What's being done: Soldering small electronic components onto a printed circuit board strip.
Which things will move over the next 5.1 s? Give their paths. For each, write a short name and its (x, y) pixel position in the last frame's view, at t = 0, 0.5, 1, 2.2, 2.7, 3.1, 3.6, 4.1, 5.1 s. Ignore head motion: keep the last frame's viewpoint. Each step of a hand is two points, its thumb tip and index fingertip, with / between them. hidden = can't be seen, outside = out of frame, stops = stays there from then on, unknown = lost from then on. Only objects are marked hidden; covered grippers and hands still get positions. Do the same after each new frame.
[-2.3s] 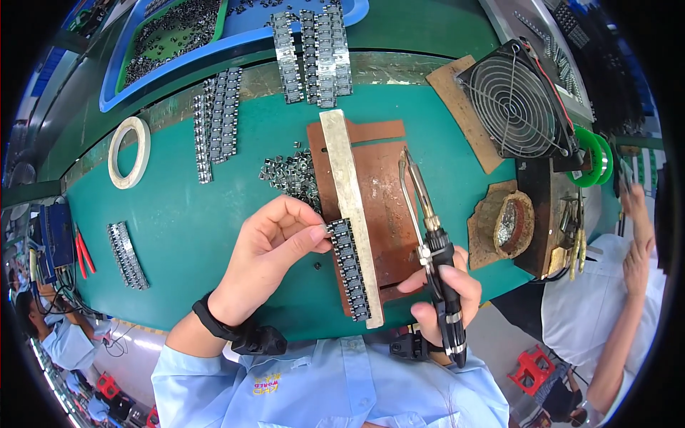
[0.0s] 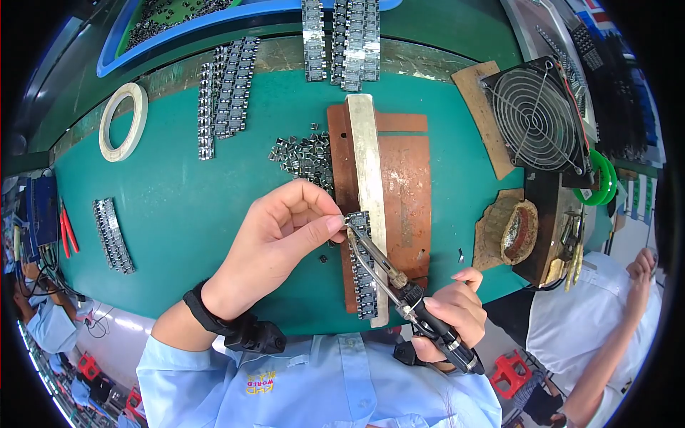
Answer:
black-handled soldering iron: (412, 297) (413, 295) (463, 289) (453, 273) (450, 276) (449, 277) (448, 278) (452, 281) (418, 304)
small metal connector: hidden hidden hidden hidden (329, 229) (340, 234) (340, 232) stops
right hand: (407, 340)/(427, 301) (407, 333)/(428, 300) (429, 335)/(460, 308) (424, 310)/(459, 293) (418, 310)/(454, 296) (416, 311)/(454, 298) (415, 312)/(453, 299) (420, 320)/(459, 305) (410, 341)/(438, 315)

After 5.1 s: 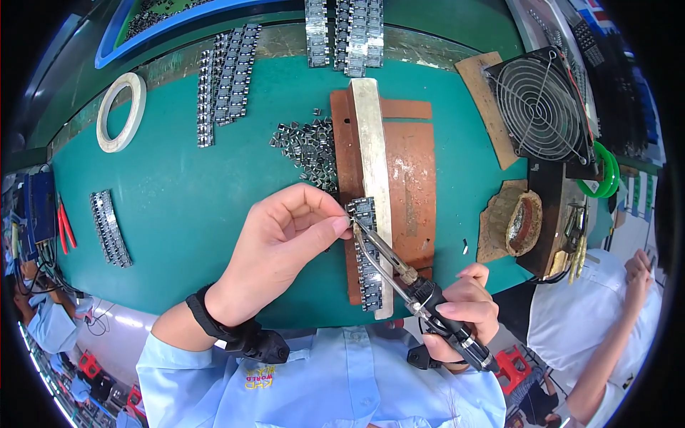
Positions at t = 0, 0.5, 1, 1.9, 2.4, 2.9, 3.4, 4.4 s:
black-handled soldering iron: (424, 294) (430, 297) (423, 299) (459, 262) (454, 262) (450, 261) (450, 263) (451, 280)
small metal connector: hidden hidden hidden hidden (295, 218) (322, 235) (332, 231) (347, 233)
right hand: (415, 333)/(444, 305) (416, 345)/(448, 309) (412, 338)/(440, 312) (429, 297)/(469, 282) (425, 299)/(467, 280) (421, 299)/(463, 280) (418, 302)/(461, 281) (422, 319)/(467, 295)

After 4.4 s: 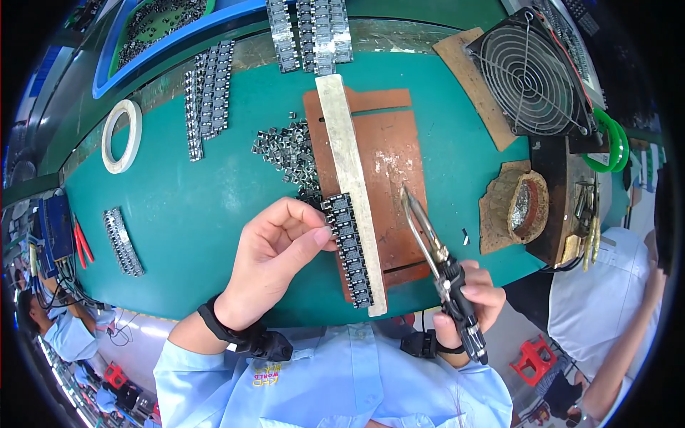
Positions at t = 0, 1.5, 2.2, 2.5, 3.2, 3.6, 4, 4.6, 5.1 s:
black-handled soldering iron: (448, 273) (414, 301) (454, 263) (450, 265) (445, 263) (445, 263) (445, 264) (445, 269) (418, 311)
small metal connector: hidden hidden hidden hidden (321, 239) (332, 239) (334, 242) (335, 244) (338, 247)
left hand: (322, 233)/(321, 228) (328, 232)/(325, 229) (315, 225)/(314, 217) (273, 190)/(269, 181) (314, 246)/(313, 238) (324, 240)/(318, 233) (325, 248)/(322, 240) stops
right hand: (420, 315)/(466, 288) (401, 342)/(434, 313) (429, 310)/(468, 282) (426, 307)/(464, 281) (423, 303)/(459, 279) (421, 305)/(459, 281) (425, 309)/(461, 281) (422, 313)/(461, 286) (407, 350)/(438, 325)

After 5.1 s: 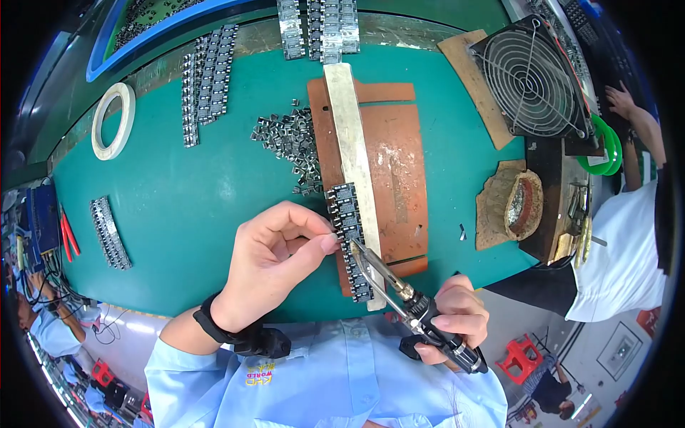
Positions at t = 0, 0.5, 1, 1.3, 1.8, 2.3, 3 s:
black-handled soldering iron: (418, 306) (416, 301) (414, 301) (412, 301) (416, 306) (411, 305) (506, 278)
right hand: (407, 346)/(439, 319) (404, 341)/(436, 313) (403, 341)/(434, 312) (402, 341)/(433, 312) (405, 344)/(436, 317) (401, 344)/(430, 318) (486, 304)/(509, 296)

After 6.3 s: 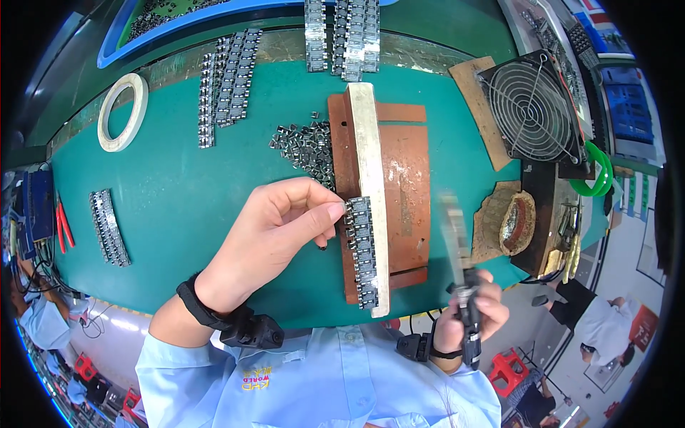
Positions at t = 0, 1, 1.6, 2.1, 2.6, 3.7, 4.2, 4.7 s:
black-handled soldering iron: (466, 282) (455, 264) (444, 262) (448, 266) (432, 265) (437, 267) (446, 269) (445, 295)
small metal connector: hidden hidden hidden (298, 174) hidden (327, 231) (328, 253) (347, 250)
left hand: (341, 209)/(344, 216) (281, 180)/(282, 172) (304, 196)/(304, 189) (294, 182)/(289, 173) (283, 172)/(287, 158) (319, 236)/(327, 226) (321, 255)/(323, 247) (340, 251)/(337, 245)
right hand: (428, 333)/(462, 302) (427, 274)/(450, 273) (416, 277)/(441, 274) (418, 277)/(445, 277) (411, 269)/(439, 272) (422, 296)/(443, 280) (432, 306)/(456, 285) (431, 335)/(455, 312)

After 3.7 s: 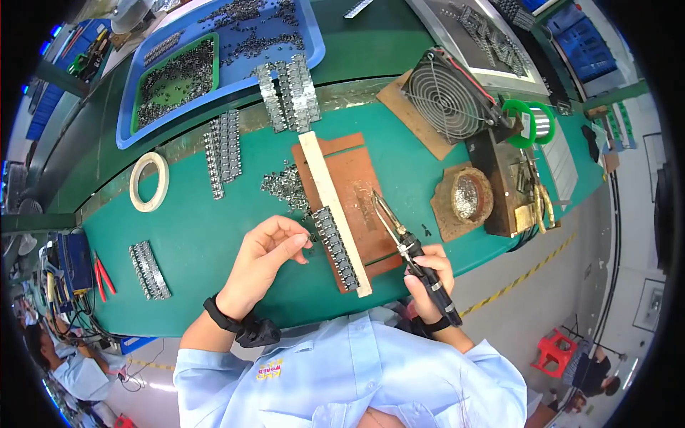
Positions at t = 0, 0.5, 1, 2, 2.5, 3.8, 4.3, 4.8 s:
black-handled soldering iron: (410, 249) (415, 247) (419, 268) (406, 288) (399, 289) stops
small metal connector: (308, 235) (314, 252) (327, 247) stops
left hand: (302, 239)/(309, 233) (308, 254)/(310, 249) (321, 248)/(318, 245) stops
right hand: (405, 277)/(417, 258) (413, 282)/(426, 258) (416, 306)/(430, 280) (403, 322)/(415, 298) (401, 322)/(410, 298) stops

